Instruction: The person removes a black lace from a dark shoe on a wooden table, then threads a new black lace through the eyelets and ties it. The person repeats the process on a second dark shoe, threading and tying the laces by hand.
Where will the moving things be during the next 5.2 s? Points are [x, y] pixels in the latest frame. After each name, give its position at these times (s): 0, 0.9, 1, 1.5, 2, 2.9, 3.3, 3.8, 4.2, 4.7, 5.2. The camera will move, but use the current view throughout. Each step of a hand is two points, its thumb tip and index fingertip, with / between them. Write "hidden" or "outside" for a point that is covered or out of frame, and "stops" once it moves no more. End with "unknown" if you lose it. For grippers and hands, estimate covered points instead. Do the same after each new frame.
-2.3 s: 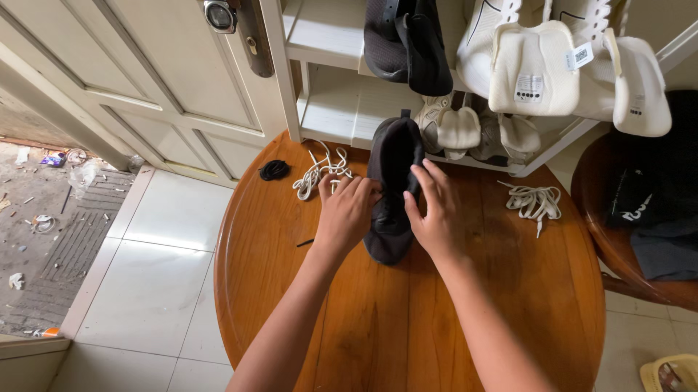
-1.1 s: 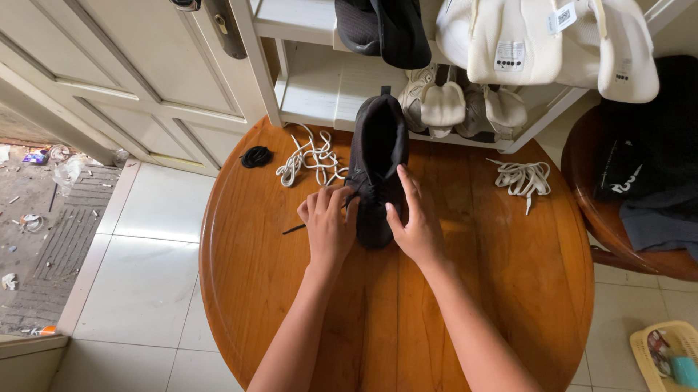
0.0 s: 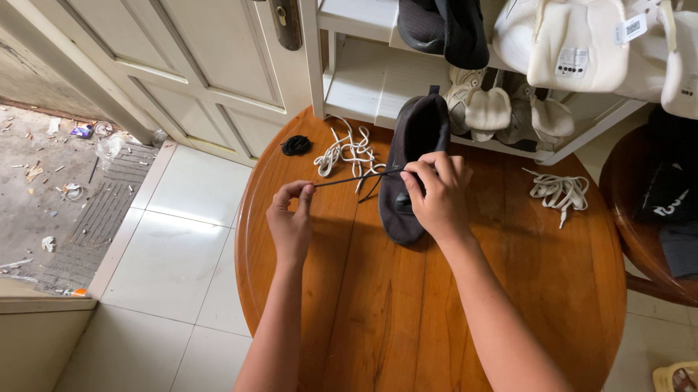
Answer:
black shoelace: [365, 176] [377, 173] [377, 175] [422, 175] [442, 182] [454, 176] [446, 178] [432, 174] [432, 172] [420, 165] [418, 169]
left hand: [311, 184]/[311, 184] [370, 178]/[367, 171] [372, 180]/[367, 174] [409, 186]/[408, 176] [408, 183]/[405, 181] [448, 183]/[446, 171] [438, 181]/[437, 175] [427, 181]/[424, 172] [426, 173]/[424, 167] [410, 157]/[408, 154] [414, 162]/[410, 156]
right hand: [400, 175]/[407, 172] [380, 175]/[384, 166] [381, 175]/[384, 170] [451, 169]/[451, 165] [495, 182]/[498, 178] [464, 179]/[465, 175] [458, 176]/[458, 167] [439, 172]/[446, 169] [440, 174]/[446, 170] [439, 167]/[446, 167] [435, 173]/[439, 172]

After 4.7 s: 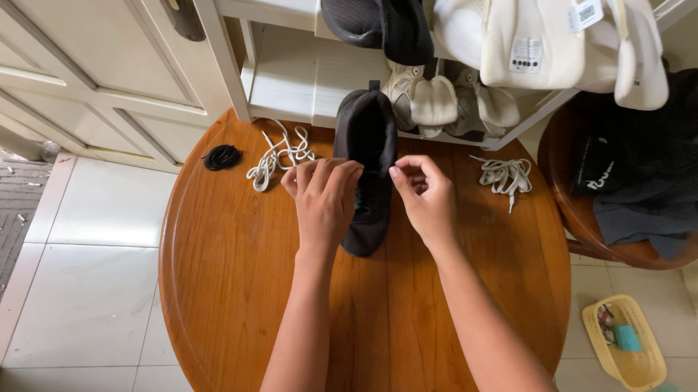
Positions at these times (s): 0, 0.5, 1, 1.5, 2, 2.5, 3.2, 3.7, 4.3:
black shoelace: [371, 174] [369, 181] [357, 194] [376, 180] [381, 176] [380, 179] [383, 175] [385, 177] [400, 177]
left hand: [358, 167]/[355, 164] [363, 172]/[358, 166] [350, 177]/[350, 161] [367, 178]/[366, 174] [371, 177]/[374, 167] [372, 182]/[373, 178] [378, 180]/[375, 167] [380, 184]/[382, 171] [379, 184]/[377, 175]
right hand: [391, 172]/[397, 169] [387, 178]/[390, 175] [387, 181]/[390, 176] [387, 181]/[390, 176] [389, 182]/[391, 177] [388, 181]/[390, 176] [391, 181]/[390, 171] [392, 181]/[394, 176] [438, 179]/[440, 177]

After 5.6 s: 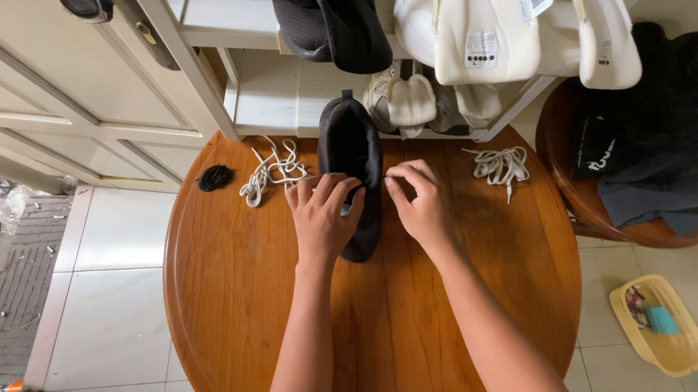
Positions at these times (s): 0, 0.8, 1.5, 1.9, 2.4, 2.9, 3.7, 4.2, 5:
black shoelace: [364, 185] [375, 184] [365, 192] [366, 211] stops
left hand: [361, 188]/[357, 181] [359, 190]/[357, 185] [359, 189]/[355, 183] [344, 193]/[352, 177] [340, 185]/[344, 175] [335, 183]/[335, 175] [346, 189]/[338, 177] [344, 214]/[324, 202] [354, 201]/[335, 193]
right hand: [388, 179]/[392, 174] [401, 180]/[404, 174] [381, 185]/[385, 178] [382, 183]/[386, 167] [376, 186]/[376, 172] [376, 185]/[385, 168] [376, 186]/[383, 173] [370, 202]/[395, 190] [364, 200]/[380, 189]

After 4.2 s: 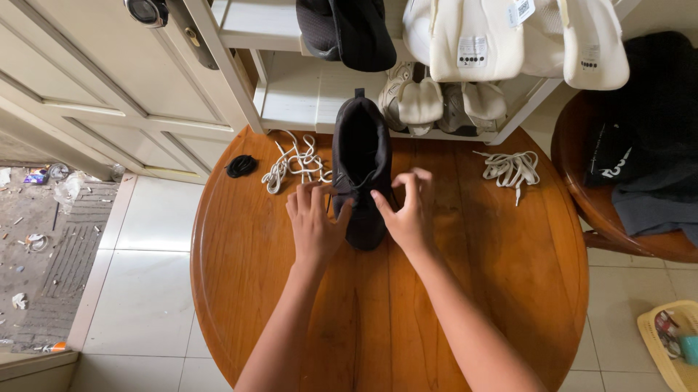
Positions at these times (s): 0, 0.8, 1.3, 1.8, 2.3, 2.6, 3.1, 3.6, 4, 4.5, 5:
black sneaker: [362, 174] [363, 171] [362, 172] [363, 171] [364, 173] [365, 172] [361, 173] [364, 186] [382, 230] [388, 233] [387, 219]
left hand: [349, 202]/[331, 189] [359, 191]/[341, 182] [353, 186]/[349, 165] [343, 174]/[339, 163] [343, 179]/[345, 164] [339, 177]/[336, 170] [351, 165]/[333, 160] [348, 172]/[341, 170] [365, 212]/[358, 209] [361, 216]/[356, 214] [366, 203]/[357, 185]
right hand: [373, 192]/[397, 183] [369, 192]/[385, 183] [376, 184]/[382, 165] [392, 169]/[387, 157] [385, 180]/[386, 163] [393, 176]/[396, 153] [392, 156]/[396, 159] [385, 166]/[396, 175] [407, 205]/[418, 220] [417, 207]/[428, 221] [412, 196]/[418, 205]

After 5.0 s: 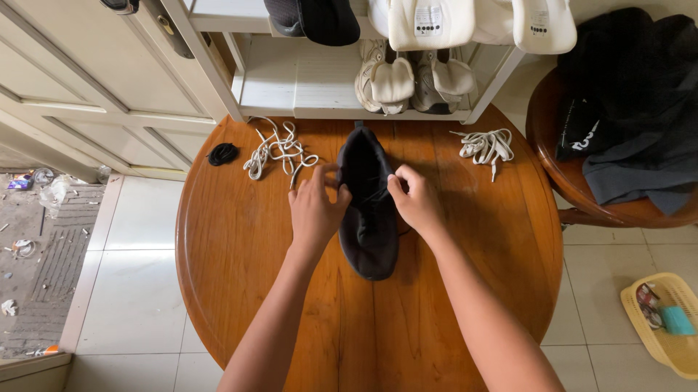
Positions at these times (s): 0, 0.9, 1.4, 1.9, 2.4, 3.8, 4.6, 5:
black sneaker: [366, 203] [368, 207] [362, 206] [360, 205] [356, 203] [345, 200] [341, 188] [343, 192]
left hand: [345, 187]/[336, 170] [364, 185]/[364, 177] [364, 182]/[361, 179] [349, 186]/[342, 180] [342, 179]/[338, 177] [329, 190]/[322, 179] [323, 175]/[326, 164] [327, 174]/[325, 164]
right hand: [390, 179]/[396, 188] [387, 180]/[384, 154] [379, 186]/[376, 175] [377, 177]/[383, 176] [377, 174]/[375, 177] [365, 177]/[365, 177] [364, 162]/[364, 164] [364, 164]/[365, 165]

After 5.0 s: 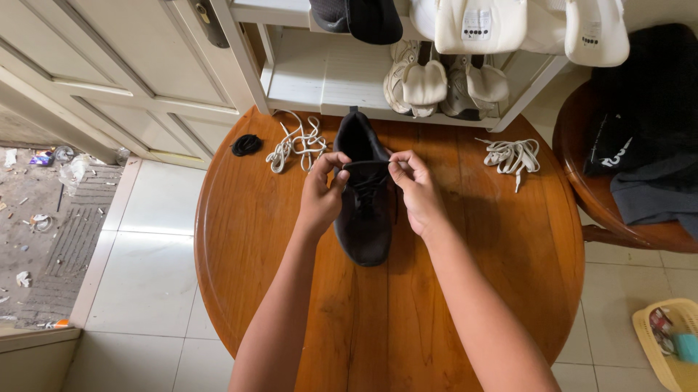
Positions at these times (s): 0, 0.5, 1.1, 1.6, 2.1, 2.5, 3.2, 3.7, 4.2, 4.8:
black shoelace: [364, 194] [364, 194] [364, 187] [362, 188] [367, 195] [370, 209] [369, 167] [355, 165] [350, 160] [364, 161]
left hand: [350, 171]/[349, 161] [340, 180]/[329, 159] [323, 181]/[324, 180] [325, 193]/[323, 186] [327, 211]/[338, 205] [350, 205]/[346, 197] [365, 175]/[358, 165] [352, 163]/[348, 154] [335, 156]/[339, 145] [352, 172]/[350, 168]
right hand: [389, 164]/[390, 165] [389, 180]/[392, 166] [411, 169]/[411, 168] [420, 186]/[418, 178] [421, 209]/[412, 203] [414, 200]/[411, 191] [379, 163]/[382, 160] [348, 179]/[351, 165] [355, 170]/[358, 161] [373, 165]/[374, 160]

